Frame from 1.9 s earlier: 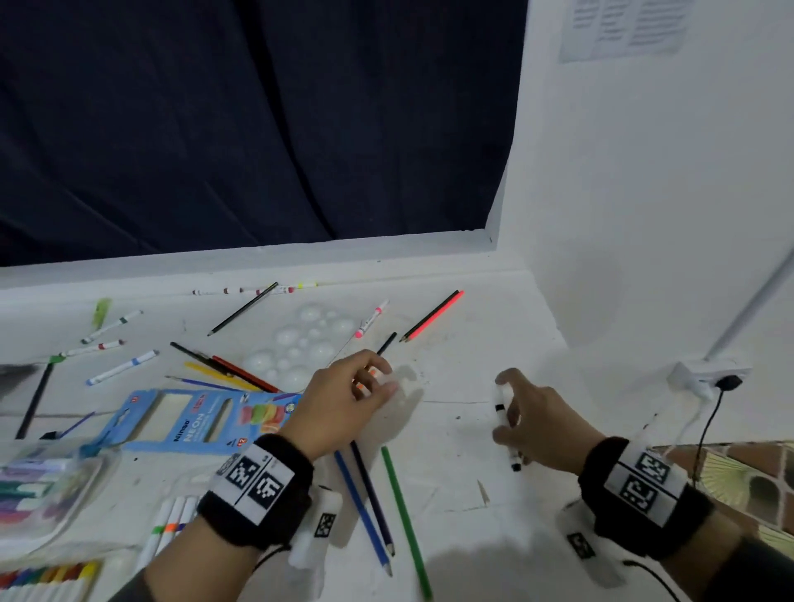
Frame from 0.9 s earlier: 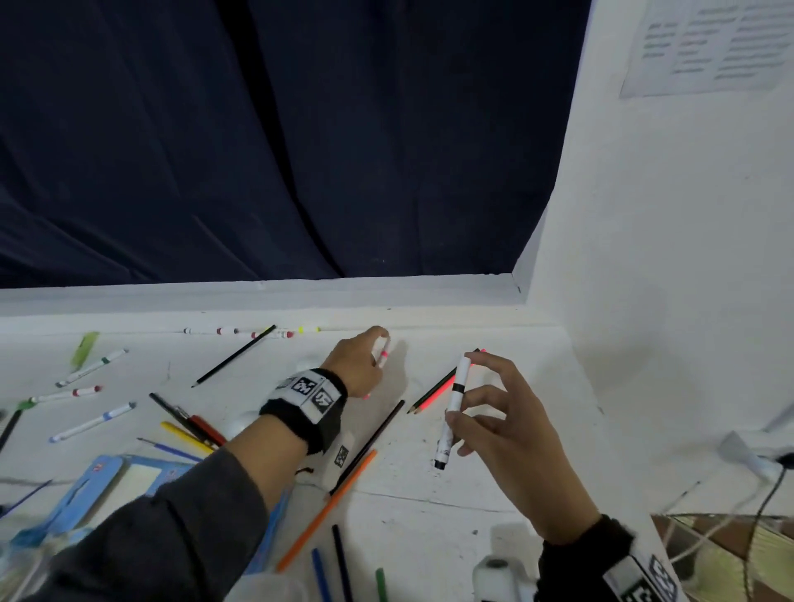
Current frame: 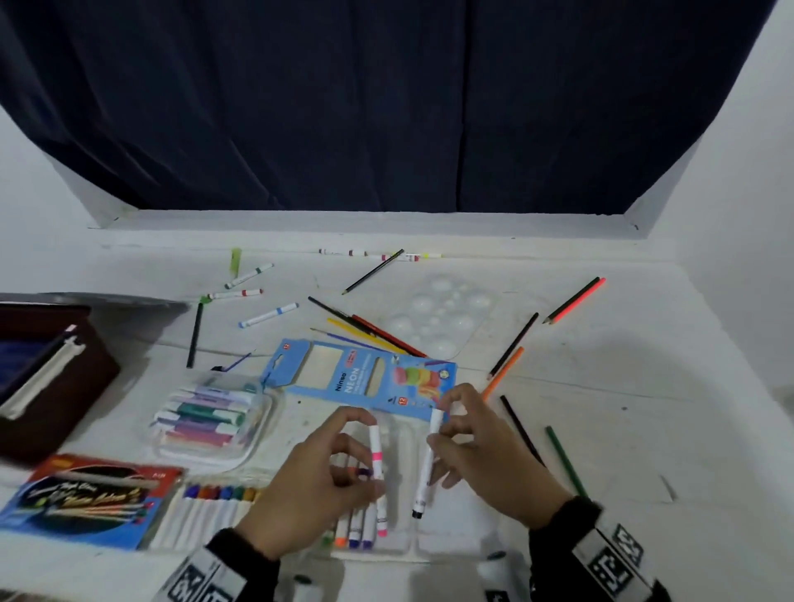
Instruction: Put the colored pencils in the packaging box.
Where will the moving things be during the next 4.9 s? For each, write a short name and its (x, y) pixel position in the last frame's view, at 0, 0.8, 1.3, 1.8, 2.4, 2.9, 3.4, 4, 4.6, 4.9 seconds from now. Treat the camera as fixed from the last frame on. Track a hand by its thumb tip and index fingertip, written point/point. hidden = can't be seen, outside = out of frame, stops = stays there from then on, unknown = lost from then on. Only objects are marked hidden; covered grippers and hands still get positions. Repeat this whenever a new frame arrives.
white marker with black band: (427, 464) (399, 500) stops
white marker with pink band: (378, 478) (378, 499) (383, 500) stops
white marker with red band: (236, 294) (236, 294) (236, 294) (236, 294) (236, 294) (236, 294) hidden hidden (224, 304) (346, 423)
white marker with blue band: (269, 315) (269, 315) (269, 315) (269, 315) (269, 315) (269, 315) (269, 315) (291, 293) (366, 295) (440, 420)
left hand: (386, 487)/(380, 425) (385, 516)/(390, 434) (385, 520)/(390, 445) (385, 521)/(392, 443) (325, 398)/(312, 373) (217, 283)/(214, 273) (239, 293)/(247, 290) (250, 273)/(253, 271) (225, 293)/(219, 256) (352, 413)/(348, 372)
right hand: (432, 436)/(440, 412) (384, 499)/(386, 436) (385, 514)/(390, 449) (385, 517)/(396, 454) (395, 391)/(394, 381) (298, 292)/(299, 290) (277, 304)/(277, 282) (291, 286)/(300, 287) (398, 294)/(383, 284) (464, 395)/(462, 375)

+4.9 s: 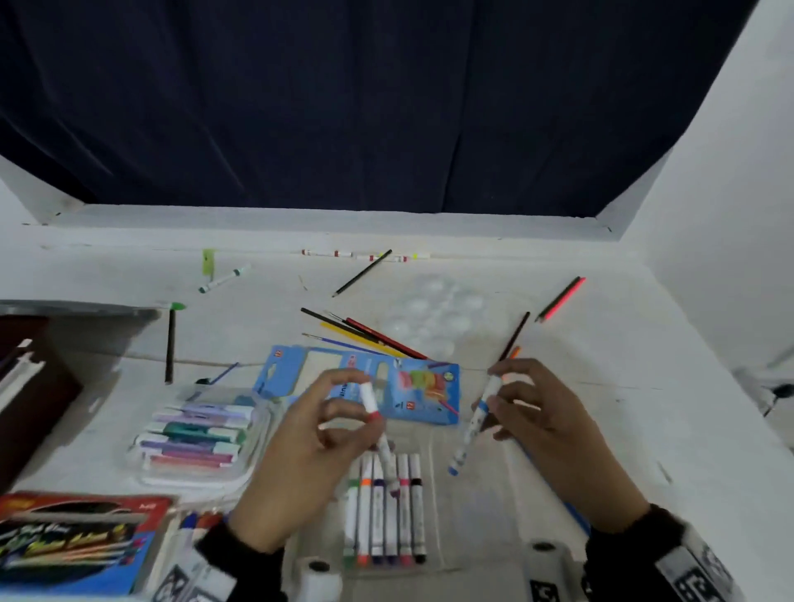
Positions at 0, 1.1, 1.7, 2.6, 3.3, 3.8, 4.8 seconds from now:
white marker with red band: (378, 434) (454, 513) (452, 514) (458, 532) stops
white marker with blue band: (475, 425) (471, 516) (471, 519) (482, 533) stops
white marker with brown band: (324, 253) (324, 253) (324, 253) (324, 253) (338, 256) (344, 266) (369, 304)
white marker with dark red band: (378, 258) (378, 258) (378, 258) (378, 258) (378, 258) (382, 257) (476, 332)
left hand: (384, 423)/(376, 381) (467, 512)/(453, 452) (463, 525)/(446, 450) (380, 357)/(372, 332) (340, 261)/(340, 250) (328, 258)/(335, 255) (365, 281)/(367, 257)
right hand: (493, 398)/(491, 378) (459, 500)/(450, 440) (454, 530)/(451, 450) (417, 356)/(432, 329) (388, 260)/(389, 251) (398, 263)/(396, 259) (473, 346)/(475, 344)

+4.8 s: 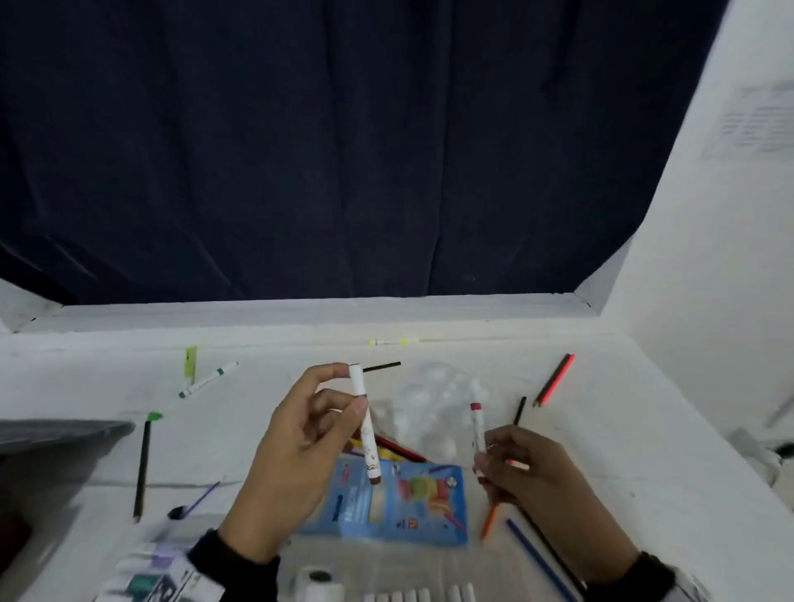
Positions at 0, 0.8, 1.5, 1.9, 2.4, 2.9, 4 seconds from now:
white marker with brown band: (365, 423) outside outside outside outside outside hidden
white marker with dark red band: (479, 441) outside outside outside outside outside hidden
left hand: (361, 406)/(362, 378) outside/(484, 592) outside/(481, 594) outside/(480, 577) outside/(478, 578) outside/(478, 584) (391, 421)/(379, 421)
right hand: (478, 459)/(480, 456) outside/(500, 564) outside/(483, 568) outside/(489, 584) outside/(490, 587) outside/(489, 586) (415, 390)/(413, 383)

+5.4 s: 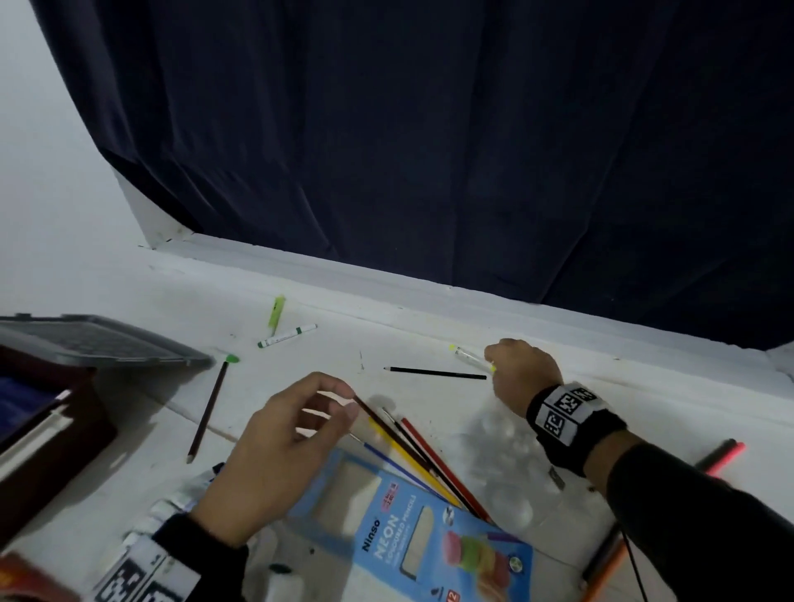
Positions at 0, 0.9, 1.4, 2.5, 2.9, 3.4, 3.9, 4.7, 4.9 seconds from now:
white marker with yellow band: (473, 359) (345, 422) (400, 440) outside outside outside outside outside outside
white marker with green band: (288, 335) (301, 329) (323, 324) outside outside outside stops
left hand: (355, 405)/(357, 401) (295, 336)/(290, 321) (313, 324)/(320, 324) outside outside outside outside outside outside
right hand: (504, 370)/(491, 368) (360, 398)/(369, 380) (424, 416)/(429, 391) outside outside outside outside outside outside

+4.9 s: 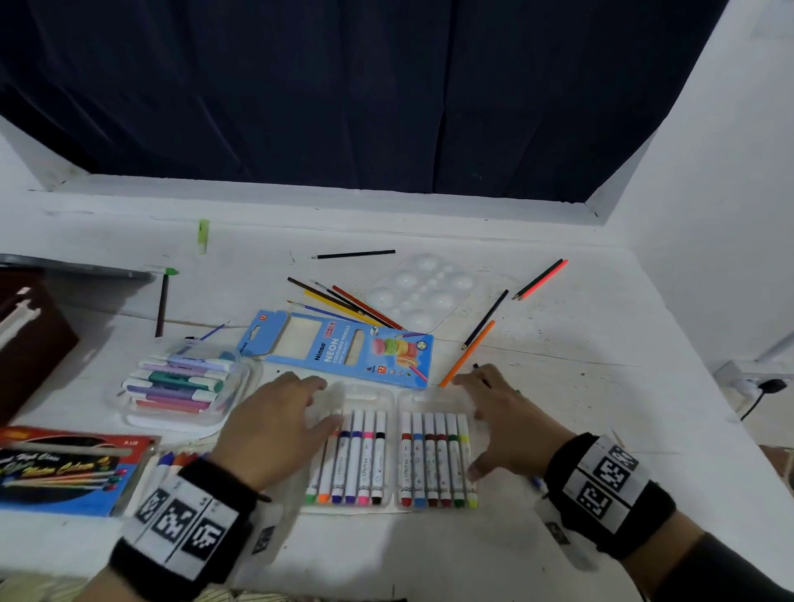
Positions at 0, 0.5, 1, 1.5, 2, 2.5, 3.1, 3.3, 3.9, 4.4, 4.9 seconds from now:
clear plastic marker case: (392, 452) (397, 450) (382, 426) (368, 420) (369, 423) (370, 424) (369, 423) (362, 421) (311, 345) (95, 314) outside
left hand: (346, 411)/(334, 379) (328, 454)/(332, 399) (367, 400)/(381, 342) (354, 445)/(368, 377) (351, 461)/(365, 387) (348, 458)/(367, 388) (347, 458)/(366, 386) (353, 458)/(367, 386) (194, 366)/(194, 318) outside outside
right hand: (459, 478)/(448, 383) (457, 476)/(435, 396) (424, 450)/(433, 415) (421, 429)/(414, 406) (389, 460)/(374, 382) (386, 459)/(384, 404) (379, 451)/(369, 381) (358, 462)/(355, 374) (275, 398)/(301, 335) outside/(55, 287) outside

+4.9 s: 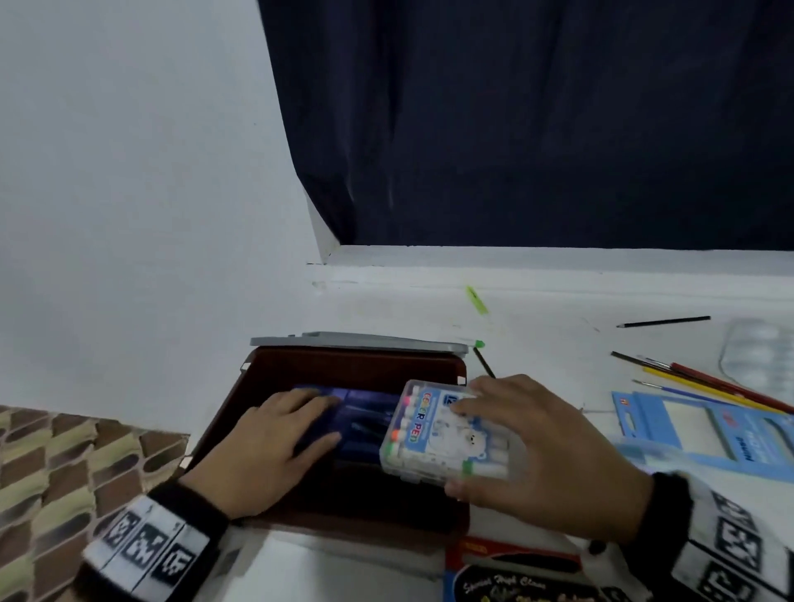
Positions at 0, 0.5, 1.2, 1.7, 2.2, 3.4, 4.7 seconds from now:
clear plastic marker case: (449, 434) (397, 425) (369, 428) (370, 425) (368, 420) (380, 458) (380, 458)
blue translucent pouch: (351, 422) (321, 436) (325, 489) (329, 485) (307, 468) (346, 418) (465, 410)
left hand: (337, 435)/(338, 401) (328, 459)/(341, 442) (308, 461)/(311, 439) (298, 472)/(293, 475) (287, 424)/(295, 437) (338, 454)/(351, 397) (592, 391)/(595, 369)
right hand: (456, 502)/(447, 412) (392, 480)/(398, 398) (365, 468)/(371, 404) (373, 470)/(372, 407) (354, 466)/(376, 451) (405, 416)/(397, 408) (668, 406)/(645, 388)

